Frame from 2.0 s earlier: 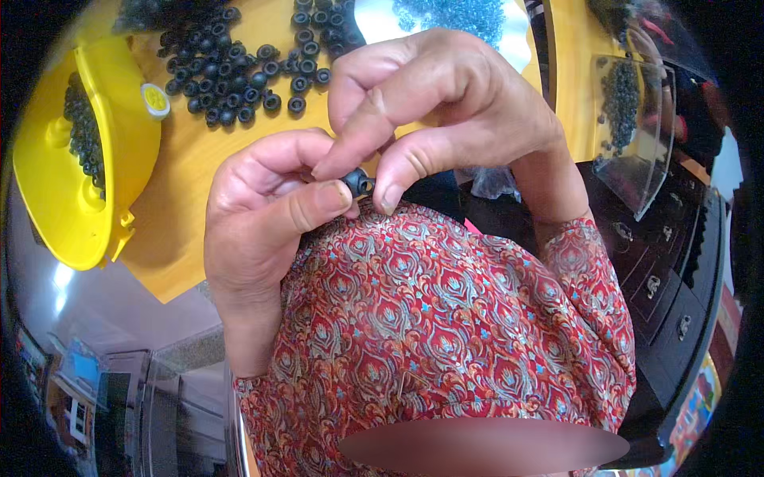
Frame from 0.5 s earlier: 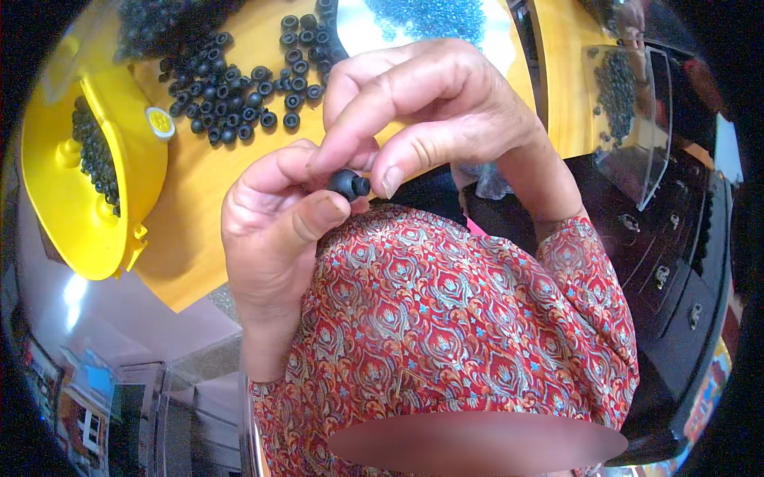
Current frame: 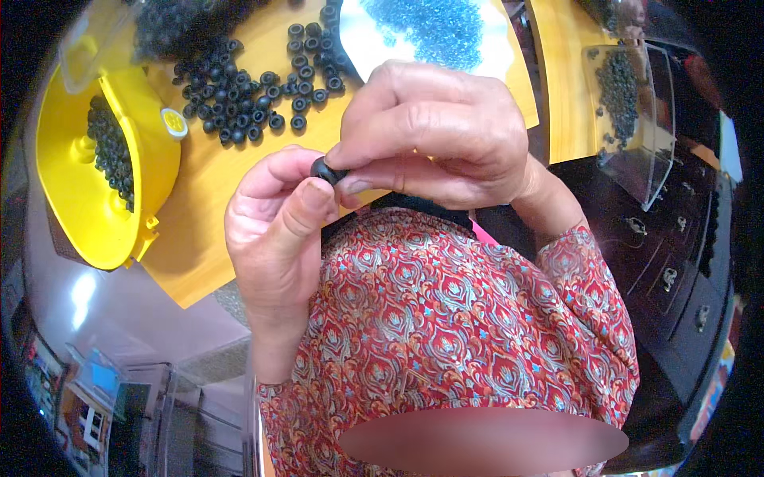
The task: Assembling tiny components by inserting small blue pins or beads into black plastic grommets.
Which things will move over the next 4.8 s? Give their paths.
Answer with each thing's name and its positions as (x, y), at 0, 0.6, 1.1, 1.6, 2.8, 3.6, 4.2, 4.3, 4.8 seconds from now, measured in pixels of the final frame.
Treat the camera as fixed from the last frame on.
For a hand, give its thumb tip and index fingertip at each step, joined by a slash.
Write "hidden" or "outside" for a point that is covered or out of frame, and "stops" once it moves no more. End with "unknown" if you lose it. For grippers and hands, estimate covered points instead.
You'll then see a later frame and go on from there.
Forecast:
black plastic grommet with pin: (326, 171) (323, 173) (253, 170) hidden hidden hidden hidden hidden hidden
black plastic grommet: hidden hidden hidden hidden hidden (323, 198) (375, 255) (369, 268) (373, 286)
left hand: (310, 188)/(323, 151) (328, 203)/(312, 160) (347, 197)/(347, 179) (317, 206)/(319, 188) (315, 212)/(315, 191) (304, 216)/(323, 179) (379, 262)/(355, 243) (375, 272)/(351, 255) (352, 294)/(336, 260)
right hand: (356, 184)/(354, 159) (350, 169)/(347, 151) (267, 166)/(267, 148) (77, 139)/(78, 127) (256, 88)/(260, 72) (345, 210)/(313, 145) (403, 257)/(388, 236) (399, 278)/(382, 254) (397, 297)/(389, 284)

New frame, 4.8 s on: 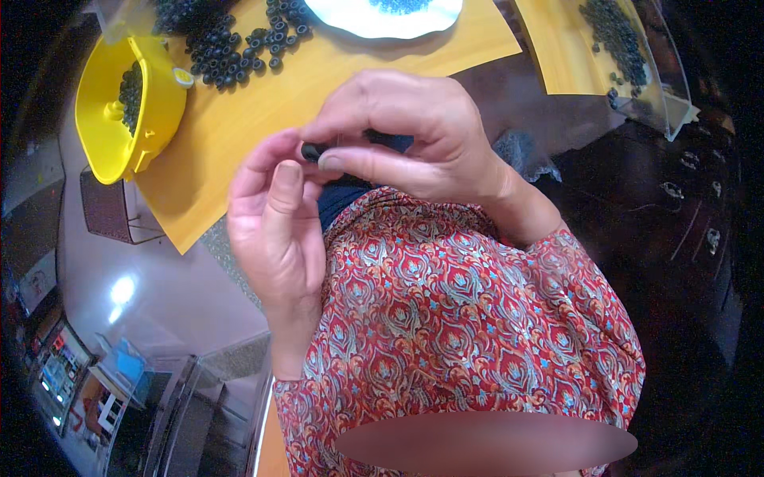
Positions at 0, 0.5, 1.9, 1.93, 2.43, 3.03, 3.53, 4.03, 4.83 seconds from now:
black plastic grommet: (312, 153) (310, 152) (332, 139) (332, 139) (327, 129) (324, 130) (319, 130) (322, 129) (319, 120)
left hand: (293, 165)/(283, 135) (297, 159)/(308, 128) (338, 150)/(315, 125) (336, 149)/(316, 126) (319, 150)/(303, 121) (322, 144)/(298, 117) (291, 132)/(320, 119) (296, 133)/(332, 119) (300, 125)/(330, 115)
right hand: (335, 161)/(319, 138) (337, 160)/(312, 128) (358, 137)/(332, 116) (356, 138)/(332, 117) (344, 139)/(325, 105) (344, 132)/(329, 105) (340, 138)/(325, 112) (342, 135)/(330, 111) (343, 117)/(327, 93)

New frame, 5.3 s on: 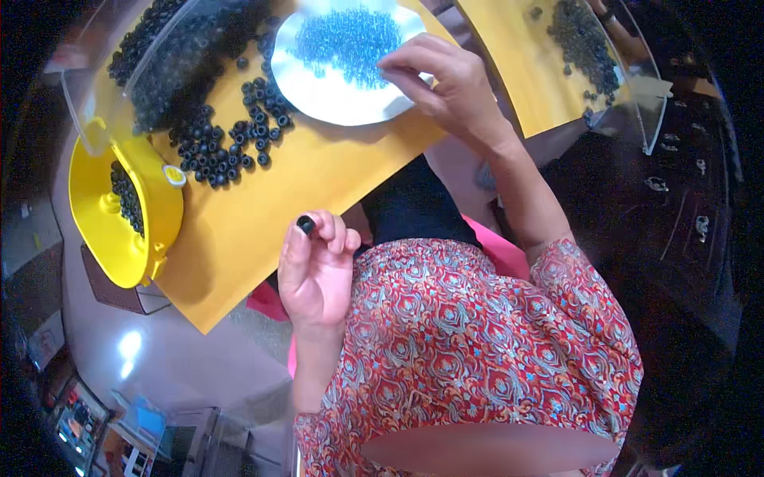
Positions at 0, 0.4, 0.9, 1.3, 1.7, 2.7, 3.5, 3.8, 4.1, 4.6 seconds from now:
black plastic grommet: (306, 224) (310, 213) (319, 207) (323, 205) (324, 204) (329, 201) (308, 188) (307, 194) stops
small bluish metal spring: hidden hidden hidden hidden hidden hidden (326, 160) (316, 189) (312, 193) (310, 193)
left hand: (294, 234)/(314, 222) (297, 220)/(315, 210) (305, 214)/(323, 206) (310, 212)/(330, 203) (311, 213)/(331, 204) (316, 209)/(334, 200) (294, 202)/(308, 178) (291, 203)/(305, 175) (288, 209)/(302, 181) (288, 210)/(302, 181)
right hand: (390, 76)/(387, 67) (359, 82)/(359, 79) (356, 75)/(349, 69) (355, 75)/(358, 74) (344, 79)/(351, 69) (332, 51)/(337, 47) (332, 160)/(311, 152) (325, 190)/(309, 180) (323, 193)/(309, 181) (327, 197)/(308, 182)

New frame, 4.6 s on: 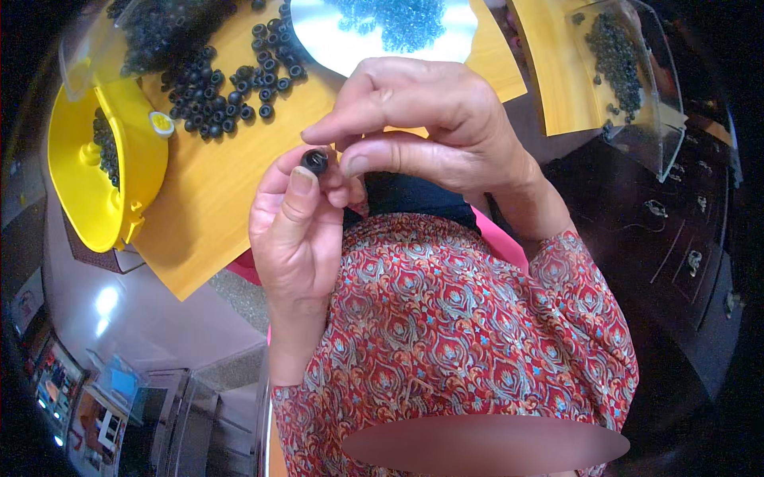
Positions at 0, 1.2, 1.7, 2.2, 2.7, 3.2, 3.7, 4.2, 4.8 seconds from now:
black plastic grommet: (314, 161) (267, 147) (267, 149) (272, 153) (284, 155) (289, 160) (298, 163) (299, 163) (268, 164)
small bluish metal spring: (315, 159) hidden (328, 114) (310, 128) (282, 150) (290, 156) (299, 162) (299, 162) (267, 165)
left hand: (294, 177)/(313, 143) (253, 162)/(271, 147) (258, 163)/(274, 146) (260, 167)/(276, 149) (268, 166)/(283, 140) (275, 170)/(283, 144) (283, 174)/(293, 141) (277, 169)/(299, 139) (259, 177)/(283, 160)
right hand: (350, 166)/(331, 144) (354, 135)/(350, 114) (352, 127)/(354, 115) (334, 128)/(334, 116) (305, 161)/(294, 141) (309, 163)/(292, 141) (315, 165)/(296, 140) (314, 174)/(303, 149) (296, 85)/(292, 69)

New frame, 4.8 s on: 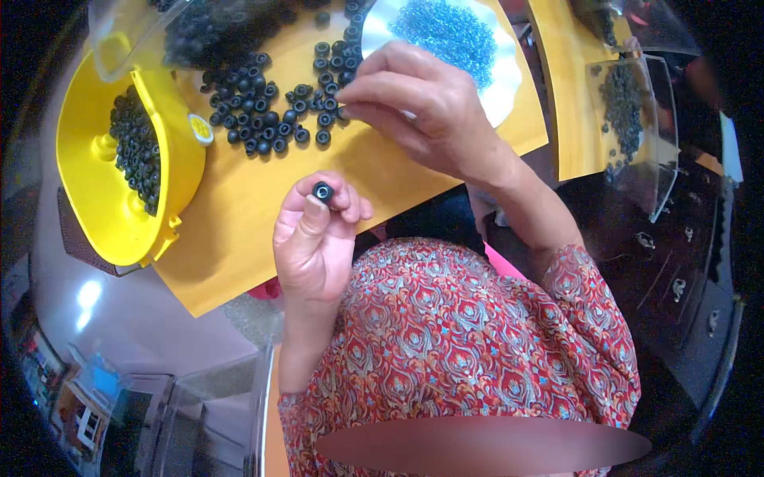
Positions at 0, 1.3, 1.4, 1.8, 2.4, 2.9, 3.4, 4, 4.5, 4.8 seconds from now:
black plastic grommet: (322, 191) (292, 180) (292, 181) (319, 191) (322, 202) (323, 203) (328, 200) (331, 200) (341, 201) (352, 217)
small bluish metal spring: (322, 192) (292, 179) (292, 180) (320, 190) (322, 195) (324, 200) (331, 199) (334, 197) hidden hidden
small black plastic pin: hidden hidden hidden (329, 184) hidden hidden (349, 186) (345, 193) (358, 208) (365, 217)
left hand: (315, 204)/(335, 186) (280, 194)/(298, 170) (281, 196)/(299, 171) (303, 201)/(317, 169) (310, 211)/(322, 186) (315, 218)/(323, 189) (317, 214)/(330, 184) (320, 216)/(330, 185) (325, 219)/(328, 177) (341, 215)/(345, 179)
right hand: (356, 115)/(355, 99) (309, 110)/(299, 104) (311, 122)/(301, 113) (338, 201)/(328, 176) (348, 214)/(339, 188) (359, 214)/(343, 191) (362, 195)/(355, 173) (366, 197)/(354, 176) (371, 201)/(356, 178) (383, 226)/(329, 182)

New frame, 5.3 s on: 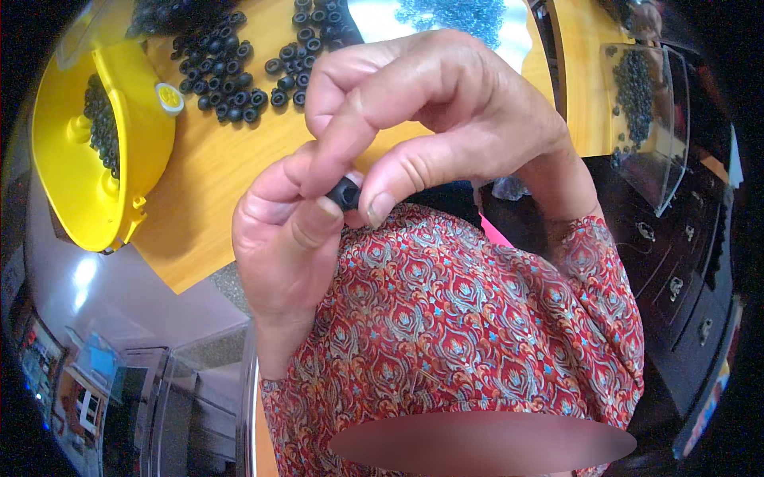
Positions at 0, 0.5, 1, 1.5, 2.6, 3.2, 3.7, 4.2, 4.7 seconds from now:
black plastic grommet: (343, 193) (364, 235) (345, 180) (351, 179) (321, 169) (337, 179) (340, 178) stops
small black plastic pin: (352, 197) (373, 239) (375, 208) (376, 178) (351, 178) (357, 182) (398, 176) (367, 161) (362, 170)
left hand: (324, 203)/(345, 159) (348, 233)/(348, 198) (326, 194)/(338, 141) (335, 201)/(339, 151) (280, 191)/(339, 127) (320, 192)/(337, 147) (324, 197)/(341, 156) (325, 191)/(339, 150) (329, 190)/(333, 145)
right hand: (370, 214)/(320, 188) (392, 250)/(346, 235) (359, 235)/(313, 188) (387, 205)/(334, 140) (392, 206)/(350, 163) (382, 196)/(373, 157) (417, 181)/(392, 146) (388, 172)/(362, 141) (385, 182)/(360, 149)

